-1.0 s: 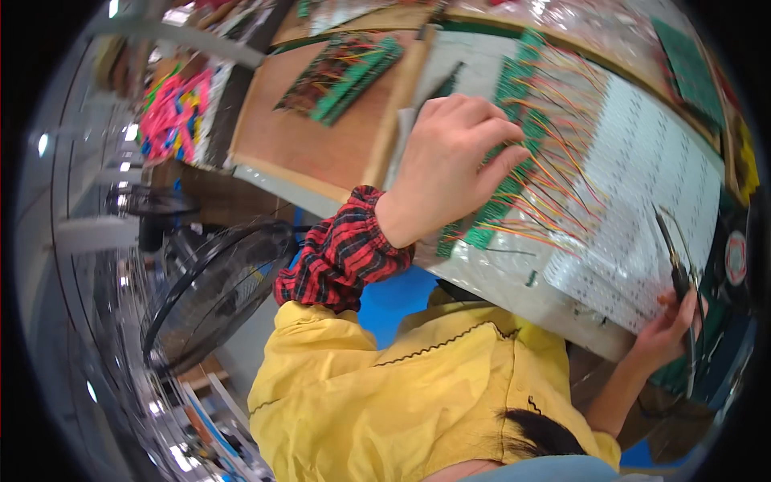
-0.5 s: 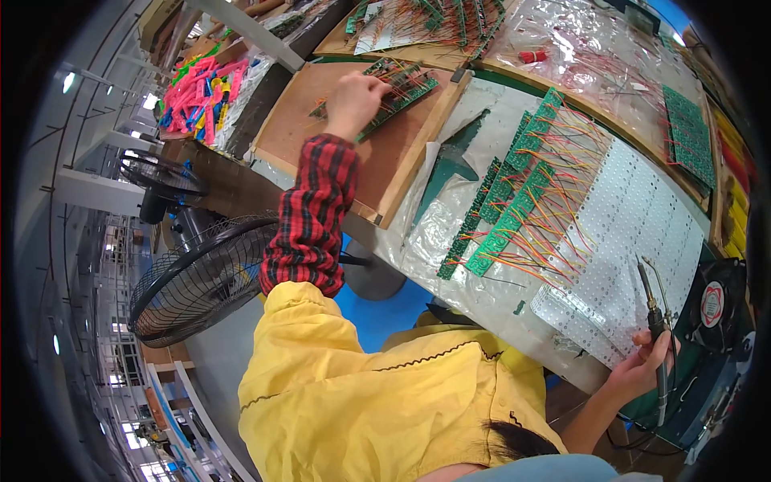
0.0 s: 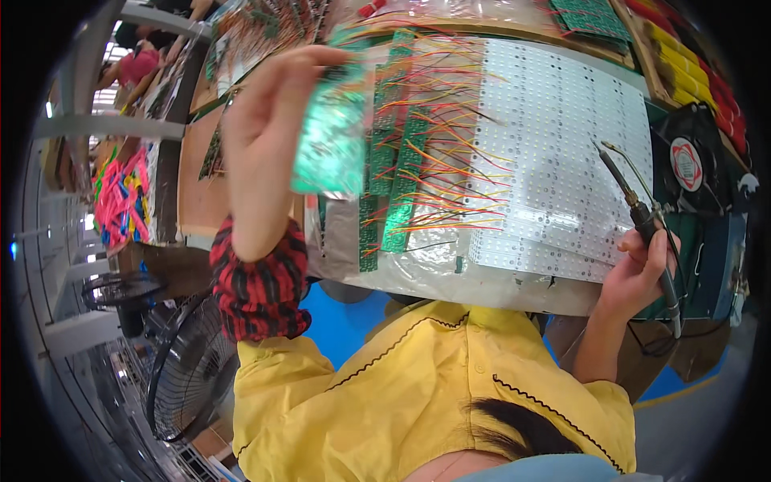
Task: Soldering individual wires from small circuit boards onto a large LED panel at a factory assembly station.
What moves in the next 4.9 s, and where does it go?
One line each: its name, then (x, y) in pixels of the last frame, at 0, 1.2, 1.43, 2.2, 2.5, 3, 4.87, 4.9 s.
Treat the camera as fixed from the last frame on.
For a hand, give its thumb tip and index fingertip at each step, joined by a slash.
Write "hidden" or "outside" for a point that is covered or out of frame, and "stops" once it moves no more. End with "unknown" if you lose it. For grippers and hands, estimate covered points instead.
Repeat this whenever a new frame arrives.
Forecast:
soldering iron with solder feed tube: (642, 218) (633, 217) (621, 215) (586, 195) (597, 197) (588, 204) (609, 197) (606, 196)
green circuit board strip with wires: (334, 130) (423, 89) stops
left hand: (306, 63)/(336, 56) (505, 156)/(515, 149) (501, 155)/(512, 149) (505, 151)/(500, 143) (505, 151)/(500, 143) (501, 160)/(501, 150) (502, 141)/(505, 136) (503, 141)/(506, 135)
right hand: (662, 237)/(650, 223) (656, 232)/(642, 222) (642, 226)/(632, 221) (602, 197)/(601, 198) (618, 203)/(612, 199) (606, 207)/(607, 207) (631, 203)/(623, 203) (630, 200)/(621, 201)

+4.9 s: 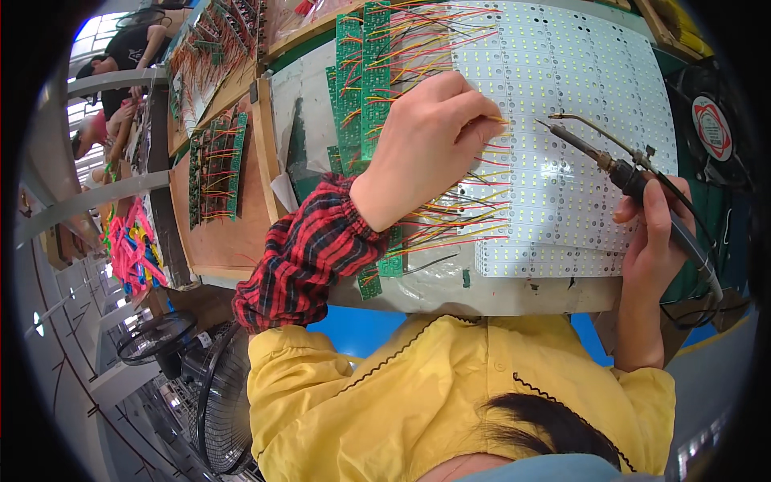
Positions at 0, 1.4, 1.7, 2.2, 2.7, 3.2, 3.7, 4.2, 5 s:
soldering iron with solder feed tube: (626, 178) (608, 158) (601, 159) (617, 157) (632, 162) (645, 163) (626, 154) (601, 152) (606, 139)
green circuit board strip with wires: (376, 80) (376, 80) (376, 80) (376, 80) (380, 92) (371, 96) stops
left hand: (491, 125)/(493, 117) (491, 117)/(493, 107) (489, 118)/(489, 110) (488, 117)/(485, 109) (391, 56)/(386, 49) (446, 101)/(461, 82) (488, 108)/(490, 96) (494, 110)/(489, 102) (490, 104)/(490, 97)
right hand: (655, 185)/(644, 182) (633, 160)/(624, 163) (623, 161)/(619, 162) (641, 165)/(634, 162) (658, 173)/(646, 168) (671, 172)/(658, 170) (651, 161)/(644, 161) (623, 152)/(620, 156) (629, 139)/(624, 143)

